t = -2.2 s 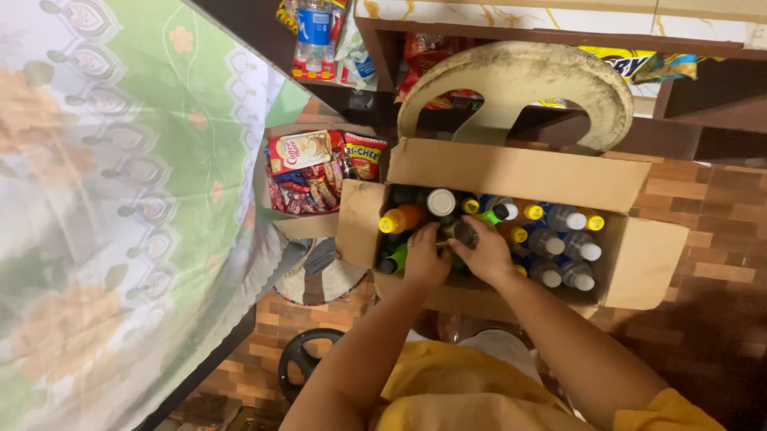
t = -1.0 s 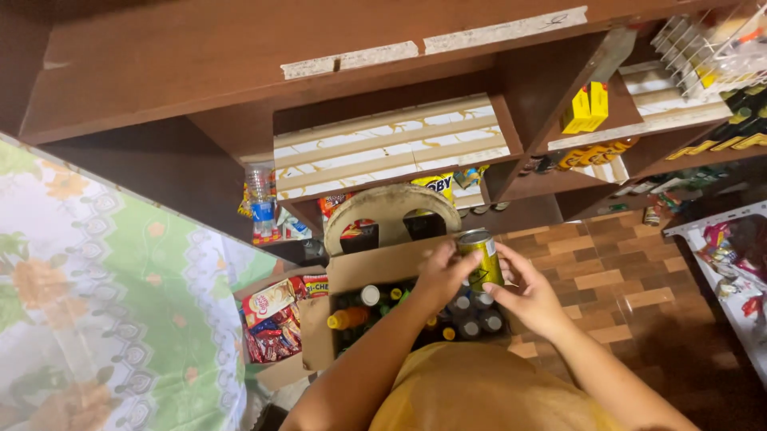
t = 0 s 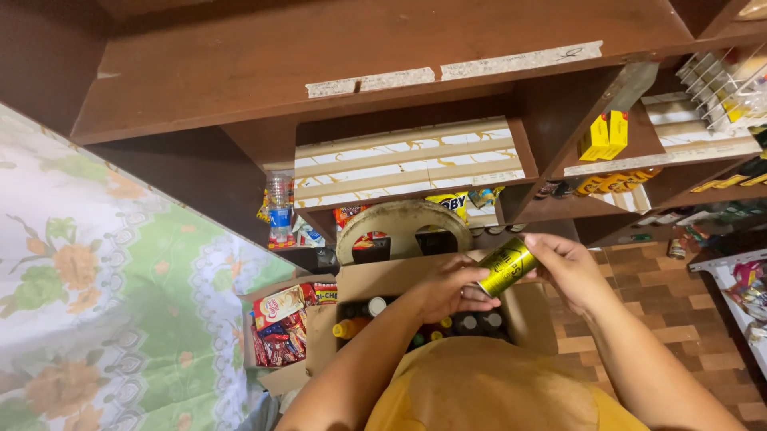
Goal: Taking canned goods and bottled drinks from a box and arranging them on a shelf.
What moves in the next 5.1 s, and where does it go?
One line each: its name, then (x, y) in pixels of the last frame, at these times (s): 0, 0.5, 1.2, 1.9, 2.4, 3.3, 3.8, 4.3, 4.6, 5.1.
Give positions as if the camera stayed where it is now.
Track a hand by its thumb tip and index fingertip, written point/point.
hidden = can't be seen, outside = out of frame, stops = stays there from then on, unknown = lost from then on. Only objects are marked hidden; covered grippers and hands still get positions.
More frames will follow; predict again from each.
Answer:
gold Philips peas can: (507, 267) (495, 246) (550, 86) outside outside outside outside outside outside outside
left hand: (482, 269)/(482, 266) (489, 267)/(484, 247) (537, 135)/(525, 94) outside outside outside outside outside outside outside
right hand: (536, 240)/(520, 240) (529, 240)/(512, 234) (554, 136)/(568, 82) outside outside outside outside outside outside outside

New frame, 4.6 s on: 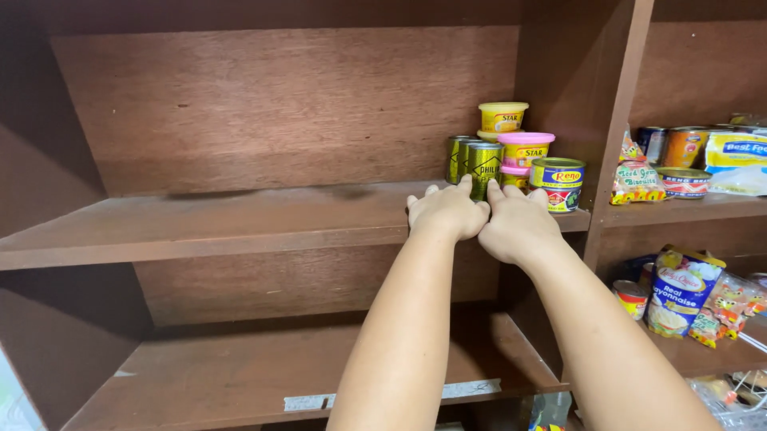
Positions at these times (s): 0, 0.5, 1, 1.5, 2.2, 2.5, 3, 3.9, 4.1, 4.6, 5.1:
gold Philips peas can: (484, 170) (485, 169) (484, 166) (484, 168) (493, 154) (493, 154) (493, 154) hidden hidden hidden hidden
left hand: (486, 208)/(467, 175) (487, 206)/(467, 181) (486, 203)/(466, 182) (486, 205)/(465, 183) (484, 205)/(463, 193) (460, 272)/(464, 204) outside/(432, 393) outside outside outside outside
right hand: (486, 217)/(494, 182) (487, 216)/(495, 183) (485, 211)/(495, 181) (485, 213)/(495, 183) (487, 229)/(503, 176) (491, 280)/(508, 199) outside/(484, 376) outside outside outside outside

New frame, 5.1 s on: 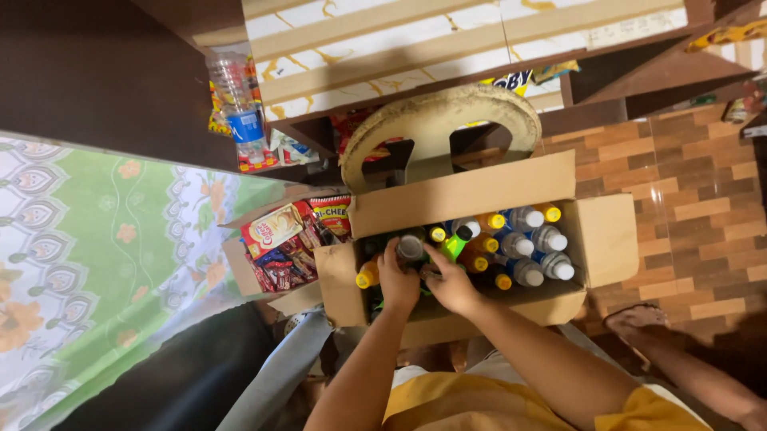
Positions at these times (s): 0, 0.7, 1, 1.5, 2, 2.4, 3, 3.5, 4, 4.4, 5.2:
gold Philips peas can: (410, 250) (509, 252) (628, 258) outside outside outside outside outside hidden hidden hidden
left hand: (409, 271)/(396, 237) (481, 312)/(515, 285) (551, 288)/(579, 260) (760, 241)/outside outside outside outside outside unknown
right hand: (427, 277)/(423, 243) (528, 261)/(525, 259) (656, 265)/(642, 257) outside outside outside outside outside unknown

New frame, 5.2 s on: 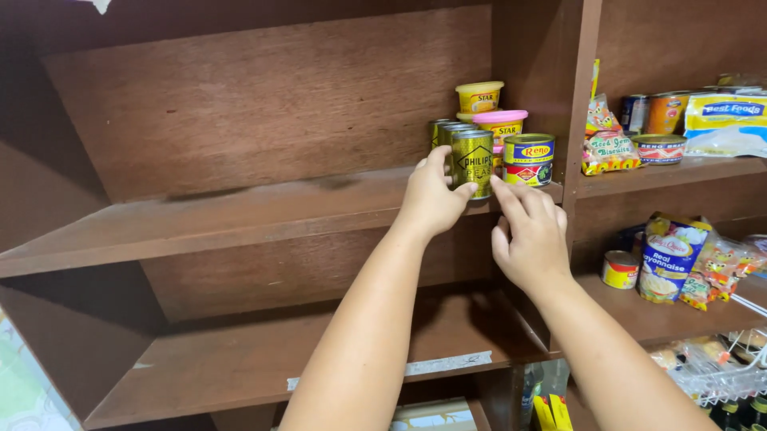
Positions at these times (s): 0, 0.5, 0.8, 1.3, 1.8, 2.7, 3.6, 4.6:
left hand: (474, 184)/(447, 143) (478, 186)/(450, 147) (476, 185)/(449, 146) (479, 186)/(452, 152) (476, 184)/(450, 153) (475, 184)/(448, 160) stops

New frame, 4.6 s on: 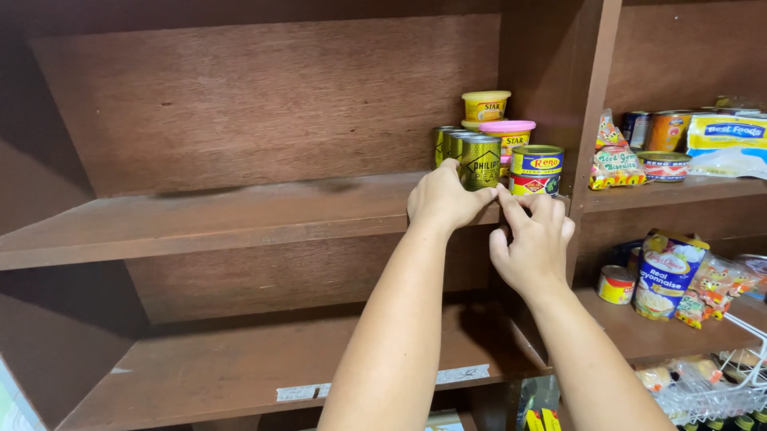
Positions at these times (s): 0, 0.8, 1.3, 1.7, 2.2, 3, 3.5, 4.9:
gold Philips peas can: (481, 165) (482, 165) (483, 167) (460, 225) stops
left hand: (492, 194)/(459, 170) (488, 193)/(461, 175) (482, 170)/(446, 132) (447, 221)/(431, 179) (435, 329)/(421, 267) outside outside outside
right hand: (503, 234)/(501, 188) (504, 233)/(501, 186) (506, 232)/(513, 177) (499, 249)/(516, 181) (491, 310)/(503, 246) outside outside outside

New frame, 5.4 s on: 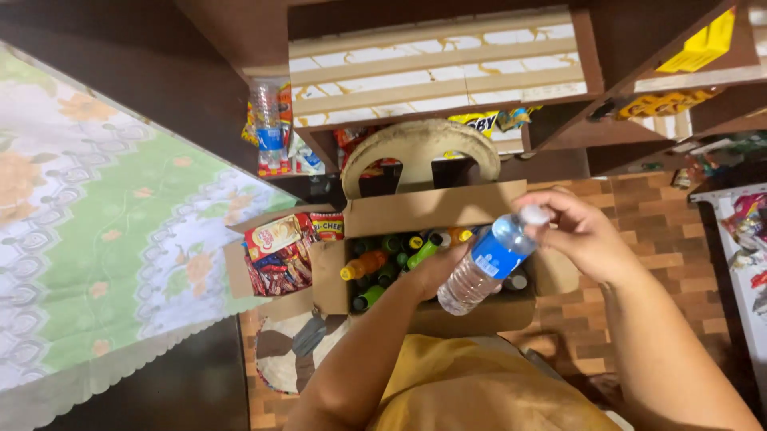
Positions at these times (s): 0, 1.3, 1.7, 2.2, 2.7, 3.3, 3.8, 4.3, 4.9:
clear water bottle with blue label: (489, 261) (588, 242) (650, 225) (652, 158) outside hidden hidden hidden hidden
left hand: (475, 236)/(498, 255) (564, 195)/(583, 173) (669, 153)/(664, 150) (698, 83)/(685, 69) outside unknown
right hand: (529, 244)/(517, 216) (625, 243)/(575, 210) (736, 181)/(598, 207) (665, 227)/(623, 177) outside unknown

